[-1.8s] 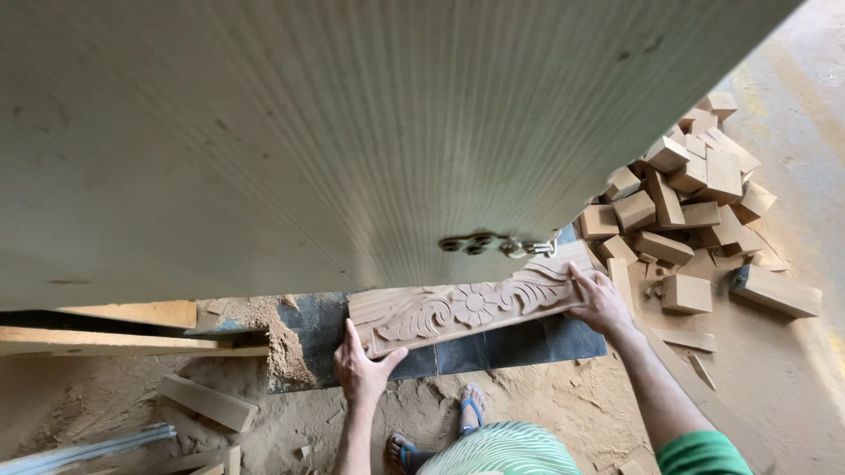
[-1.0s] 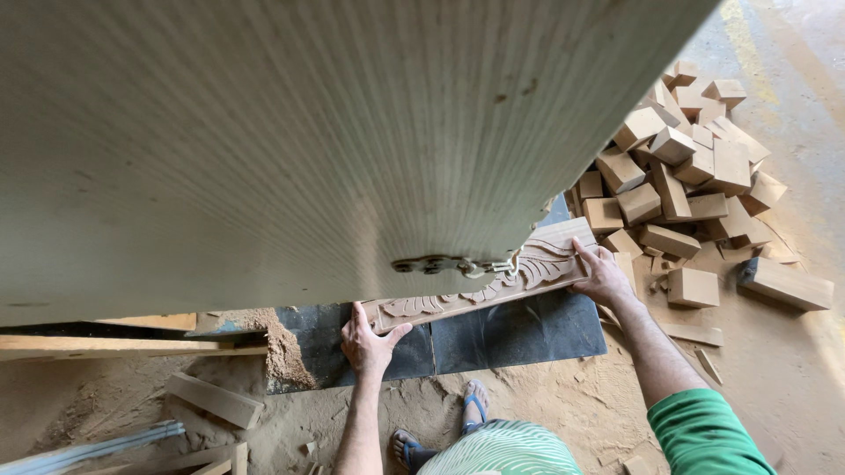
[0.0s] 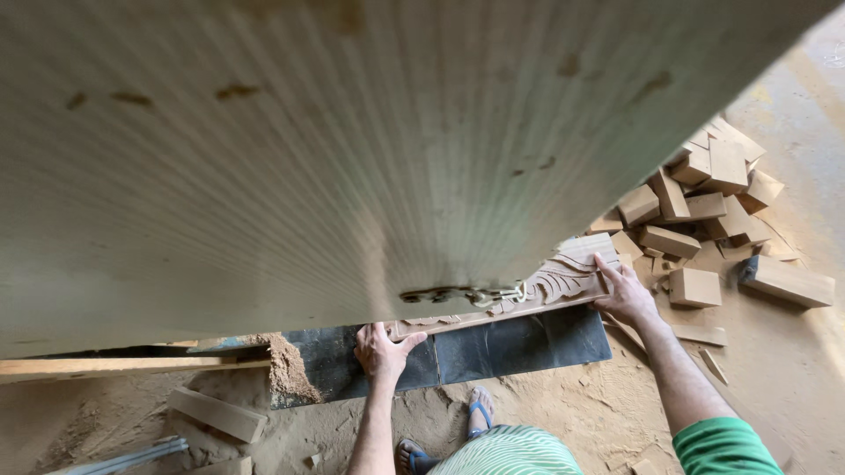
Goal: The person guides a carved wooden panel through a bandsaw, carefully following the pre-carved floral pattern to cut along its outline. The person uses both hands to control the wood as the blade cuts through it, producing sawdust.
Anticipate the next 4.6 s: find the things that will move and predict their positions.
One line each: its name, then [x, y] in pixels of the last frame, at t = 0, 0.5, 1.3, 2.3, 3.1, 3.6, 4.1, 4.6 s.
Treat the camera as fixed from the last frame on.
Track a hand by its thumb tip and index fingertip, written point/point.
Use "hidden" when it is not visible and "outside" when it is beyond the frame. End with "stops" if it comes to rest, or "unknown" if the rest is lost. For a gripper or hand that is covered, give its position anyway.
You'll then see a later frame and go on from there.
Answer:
carved wooden panel: [502, 305] [495, 298] [504, 303] [510, 293] [515, 299] [514, 286] [515, 293] [515, 281]
left hand: [430, 333]/[379, 308] [430, 330]/[370, 301] [434, 348]/[374, 309] [436, 323]/[390, 299] [441, 344]/[385, 307] [439, 326]/[397, 303] [441, 315]/[407, 311] [443, 320]/[390, 284]
right hand: [588, 304]/[593, 247] [586, 304]/[589, 244] [595, 323]/[604, 264] [588, 306]/[602, 249] [604, 317]/[612, 256] [600, 307]/[610, 247] stops

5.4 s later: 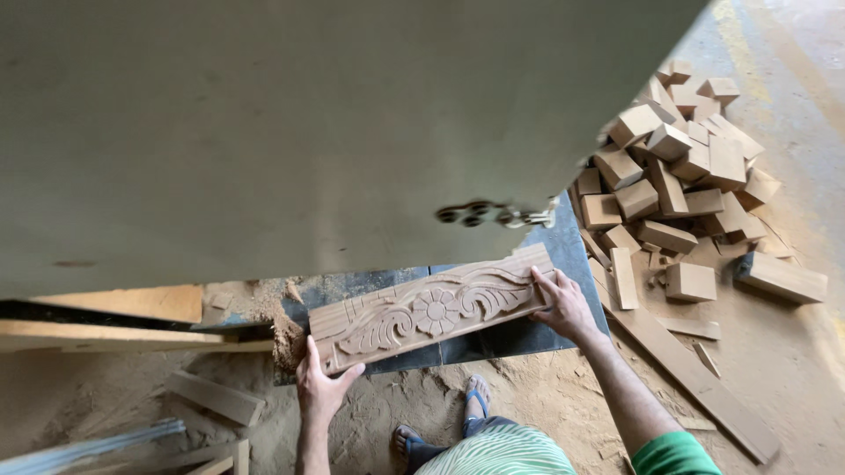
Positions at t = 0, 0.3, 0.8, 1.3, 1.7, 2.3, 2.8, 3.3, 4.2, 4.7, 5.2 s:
carved wooden panel: [434, 307] [422, 304] [412, 301] [409, 299] [403, 311] [397, 301] [398, 299] [399, 306] [378, 308] [376, 309] [363, 318]
left hand: [364, 365]/[305, 333] [355, 357]/[294, 330] [352, 355]/[284, 335] [349, 348]/[280, 327] [342, 366]/[275, 344] [335, 351]/[267, 327] [340, 349]/[270, 330] [336, 361]/[269, 341] [316, 356]/[249, 336] [313, 363]/[245, 344] [300, 376]/[232, 357]
right hand: [532, 319]/[533, 265] [520, 313]/[520, 261] [504, 292]/[508, 266] [501, 288]/[511, 266] [503, 311]/[501, 264] [494, 292]/[499, 263] [494, 284]/[496, 252] [494, 303]/[494, 262] [478, 296]/[475, 267] [478, 304]/[480, 270] [465, 304]/[465, 276]

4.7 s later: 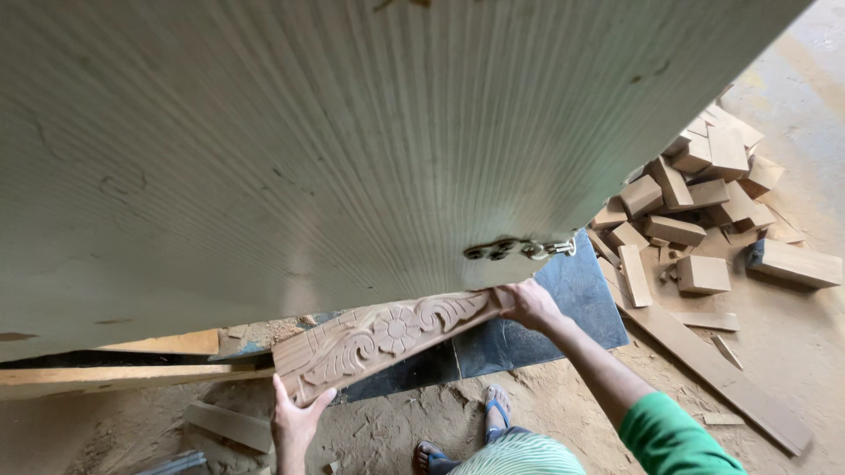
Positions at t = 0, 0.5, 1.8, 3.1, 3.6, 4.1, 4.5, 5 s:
carved wooden panel: [395, 327] [383, 338] [381, 341] [368, 326] [371, 324] [362, 354] [352, 340] [354, 326]
left hand: [336, 386]/[268, 372] [324, 400]/[256, 386] [320, 404]/[254, 390] [311, 381]/[248, 380] [314, 381]/[251, 379] [298, 403]/[236, 392] [289, 387]/[224, 373] [293, 376]/[230, 369]
right hand: [496, 315]/[495, 280] [484, 316]/[481, 287] [491, 319]/[494, 274] [470, 299]/[472, 263] [470, 296]/[475, 266] [473, 338]/[485, 296] [458, 323]/[471, 283] [456, 300]/[467, 264]

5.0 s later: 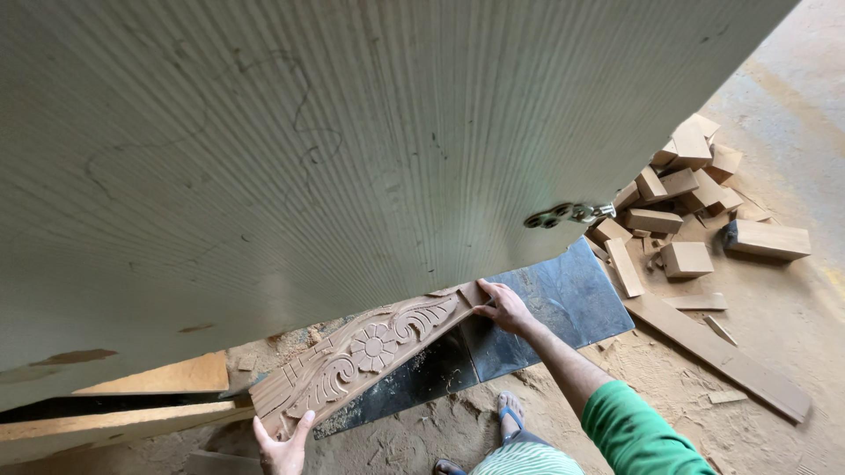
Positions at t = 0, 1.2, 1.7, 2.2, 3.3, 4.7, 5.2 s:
carved wooden panel: [371, 344] [378, 360] [359, 367] [362, 355] [370, 363] [412, 383] [406, 330]
left hand: [316, 402]/[247, 405] [319, 416]/[253, 416] [295, 413]/[229, 407] [304, 413]/[239, 416] [316, 433]/[246, 442] [471, 463]/[422, 460] [437, 412]/[398, 406]
right hand: [468, 307]/[474, 271] [479, 321]/[480, 285] [471, 332]/[472, 298] [467, 312]/[467, 282] [474, 310]/[472, 289] outside [486, 432]/[481, 439]

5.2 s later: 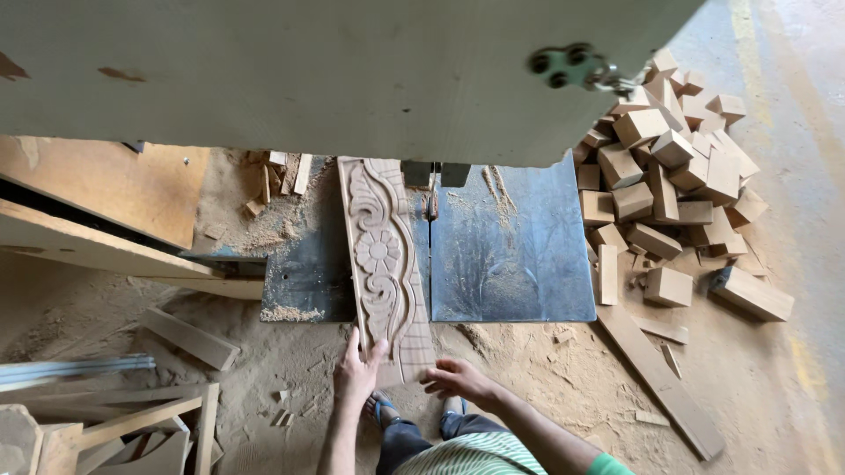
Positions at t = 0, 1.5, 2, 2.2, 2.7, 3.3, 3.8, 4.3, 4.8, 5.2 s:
carved wooden panel: [383, 253] [397, 230] [398, 224] [399, 225] [401, 234] [404, 244] [403, 237] stops
left hand: [386, 335]/[353, 320] [371, 302]/[364, 292] [373, 285]/[366, 276] [376, 290]/[369, 281] [378, 290]/[371, 280] [383, 298]/[375, 288] [384, 290]/[376, 280] [389, 297]/[381, 287] [390, 289]/[381, 279] [390, 288]/[381, 281]
right hand: [426, 367]/[420, 373] [425, 322]/[436, 288] [429, 307]/[438, 283] [431, 311]/[440, 288] [438, 309]/[444, 287] [443, 315]/[446, 293] [445, 307]/[449, 286] [450, 313]/[451, 289] [451, 308]/[453, 284] [441, 324]/[458, 280]

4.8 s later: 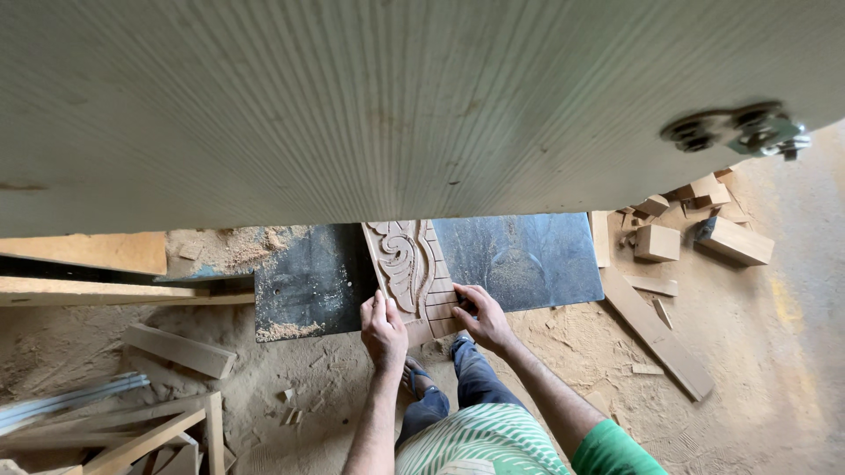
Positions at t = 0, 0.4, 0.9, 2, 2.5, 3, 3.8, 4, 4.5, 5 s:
carved wooden panel: [399, 239] [399, 238] [407, 250] [411, 251] [407, 237] [409, 242] [414, 245] [416, 245] [420, 245] [416, 239]
left hand: [389, 298]/[378, 287] [389, 296]/[378, 288] [394, 292]/[383, 285] [400, 290]/[387, 282] [403, 287]/[389, 279] [410, 293]/[395, 285] [412, 279]/[397, 272] [414, 284]/[398, 277] [417, 280]/[402, 273] [417, 275]/[402, 268]
right hand: [456, 310]/[455, 284] [447, 329]/[460, 280] [454, 333]/[461, 277] [457, 325]/[467, 272] [459, 321]/[469, 270] [467, 325]/[474, 274] [470, 308]/[473, 258] [472, 312]/[475, 261] [476, 305]/[477, 255] [476, 300]/[475, 249]

